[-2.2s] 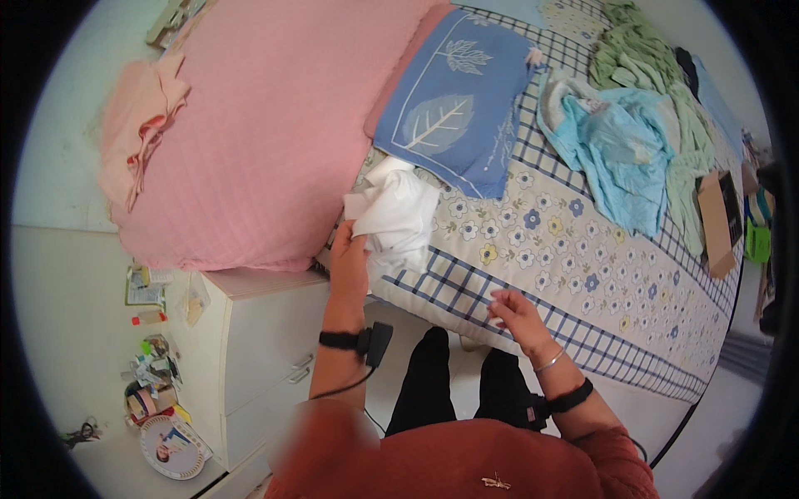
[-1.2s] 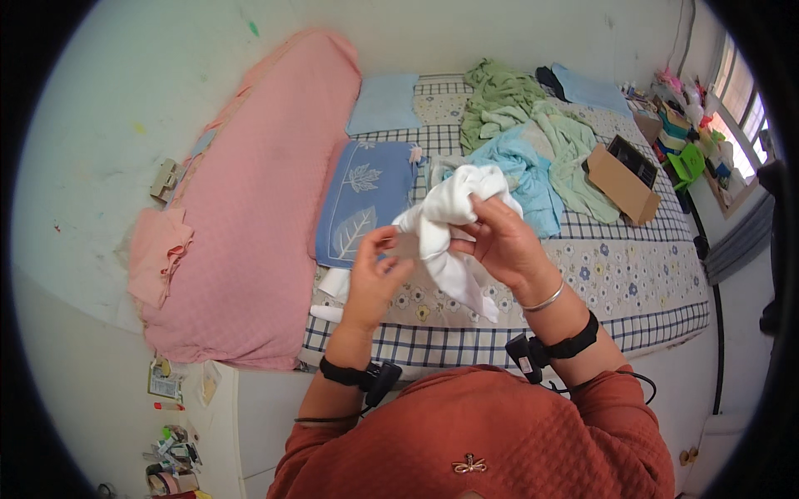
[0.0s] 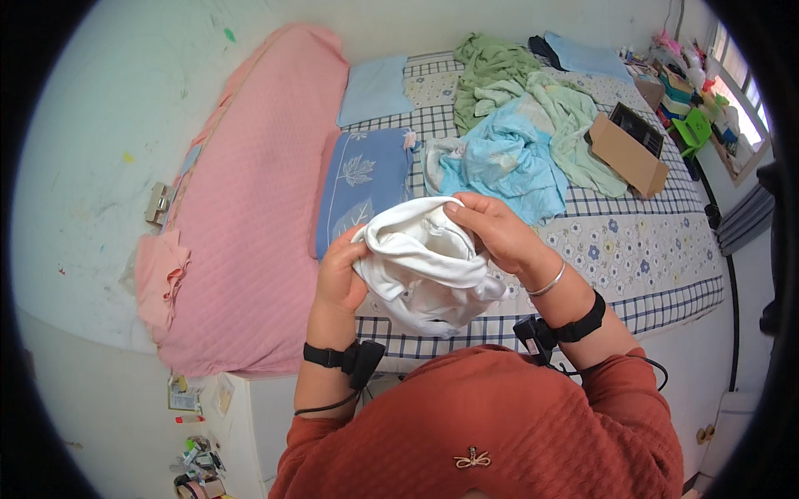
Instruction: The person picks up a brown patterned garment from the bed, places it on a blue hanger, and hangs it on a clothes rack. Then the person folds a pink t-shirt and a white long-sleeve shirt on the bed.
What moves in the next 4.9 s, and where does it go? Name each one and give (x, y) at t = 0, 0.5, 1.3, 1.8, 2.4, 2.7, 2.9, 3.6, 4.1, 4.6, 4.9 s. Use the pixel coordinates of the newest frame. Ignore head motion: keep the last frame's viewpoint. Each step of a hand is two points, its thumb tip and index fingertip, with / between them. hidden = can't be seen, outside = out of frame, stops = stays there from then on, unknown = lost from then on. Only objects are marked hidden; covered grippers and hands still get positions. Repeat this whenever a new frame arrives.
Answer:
white long-sleeve shirt: (427, 264) (450, 266) (442, 283) (441, 271) (443, 258) (453, 256) (456, 237) (520, 268) (498, 299) (461, 293) (468, 303)
left hand: (366, 239)/(384, 222) (432, 247)/(437, 229) (418, 254)/(426, 231) (416, 238)/(424, 219) (383, 234)/(386, 213) (381, 226)/(385, 209) (367, 244)/(359, 186) (469, 282)/(463, 249) (396, 305)/(402, 300) (372, 263)/(375, 265) (400, 286)/(392, 274)
right hand: (448, 209)/(431, 216) (452, 215)/(437, 225) (458, 253)/(440, 242) (487, 252)/(465, 234) (500, 224)/(495, 222) (509, 207)/(504, 205) (521, 179)/(513, 177) (532, 211)/(526, 210) (578, 279)/(579, 280) (544, 245)/(544, 245) (524, 260)/(528, 256)

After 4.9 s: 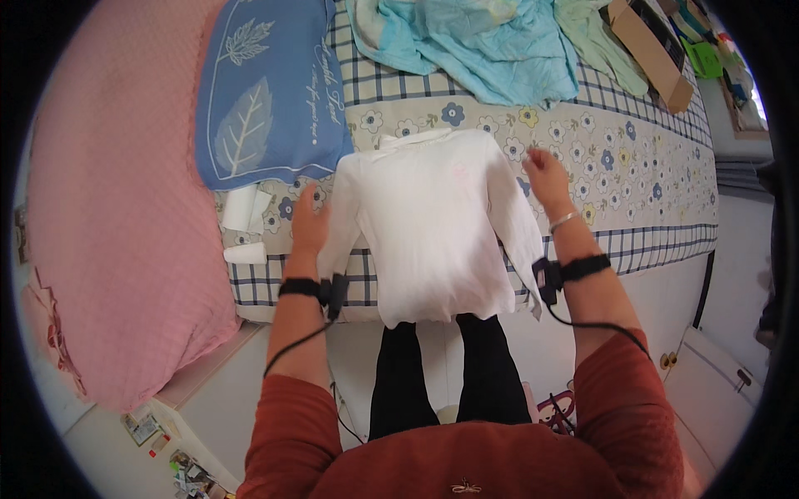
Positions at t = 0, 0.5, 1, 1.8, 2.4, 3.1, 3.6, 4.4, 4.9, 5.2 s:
left hand: (327, 207)/(312, 189) (317, 300)/(300, 292) (267, 296)/(263, 298) (402, 226)/(392, 214) (362, 220)/(357, 208) (397, 212)/(390, 203) (449, 217)/(454, 190) (332, 205)/(365, 195) (361, 192)/(363, 198) (357, 199)/(360, 204)
right hand: (523, 165)/(528, 156) (537, 271)/(547, 271) (605, 218)/(610, 219) (538, 206)/(532, 207) (520, 174)/(525, 174) (448, 201)/(449, 178) (572, 219)/(561, 223) (481, 202)/(487, 190) (461, 185)/(466, 166) (458, 180)/(467, 162)

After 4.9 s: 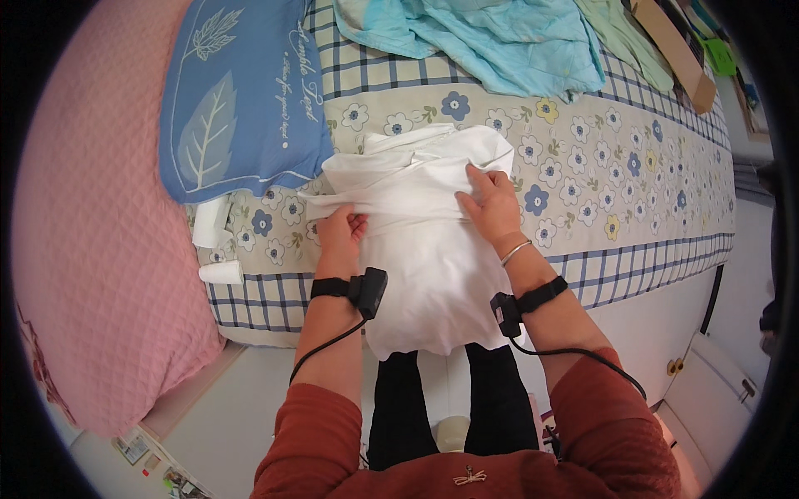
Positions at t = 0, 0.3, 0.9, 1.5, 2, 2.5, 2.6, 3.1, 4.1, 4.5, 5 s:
left hand: (346, 202)/(349, 209) (342, 210)/(345, 217) (351, 199)/(352, 210) (336, 227)/(333, 216) (314, 229)/(315, 231) (309, 217)/(307, 220) (302, 225)/(303, 226) (321, 212)/(320, 221) (407, 222)/(396, 216) (409, 207)/(403, 198) (387, 141)/(385, 133)
right hand: (465, 194)/(471, 171) (461, 187)/(473, 165) (449, 195)/(472, 165) (405, 218)/(397, 196) (386, 212)/(386, 187) (387, 211)/(388, 188) (386, 210)/(388, 187) (384, 215)/(389, 191) (405, 217)/(401, 201) (463, 147)/(464, 142) (441, 140)/(440, 136)

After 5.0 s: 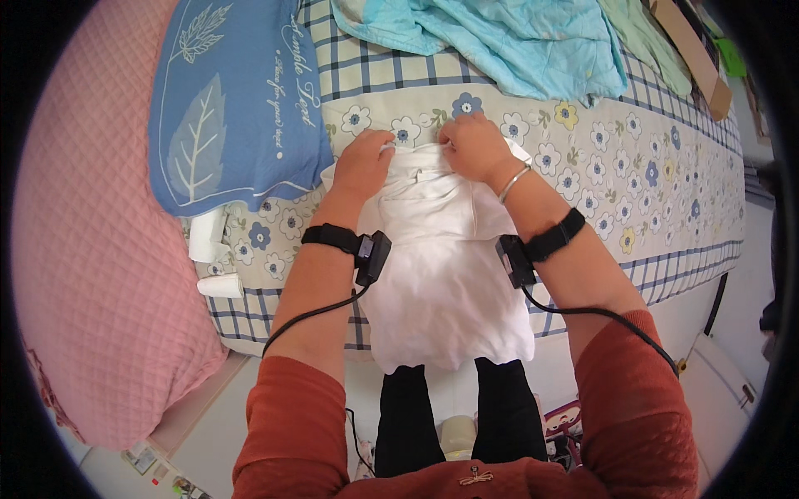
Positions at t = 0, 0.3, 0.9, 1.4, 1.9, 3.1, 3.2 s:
left hand: (392, 148)/(390, 140) (383, 155)/(379, 148) (402, 177)/(402, 165) (355, 270)/(344, 263) (373, 359)/(375, 349) (365, 360)/(365, 350) (364, 359)/(364, 350)
right hand: (452, 147)/(450, 141) (460, 151)/(459, 146) (456, 168)/(446, 153) (528, 259)/(534, 250) (524, 348)/(519, 339) (510, 329)/(511, 327) (510, 330)/(511, 328)

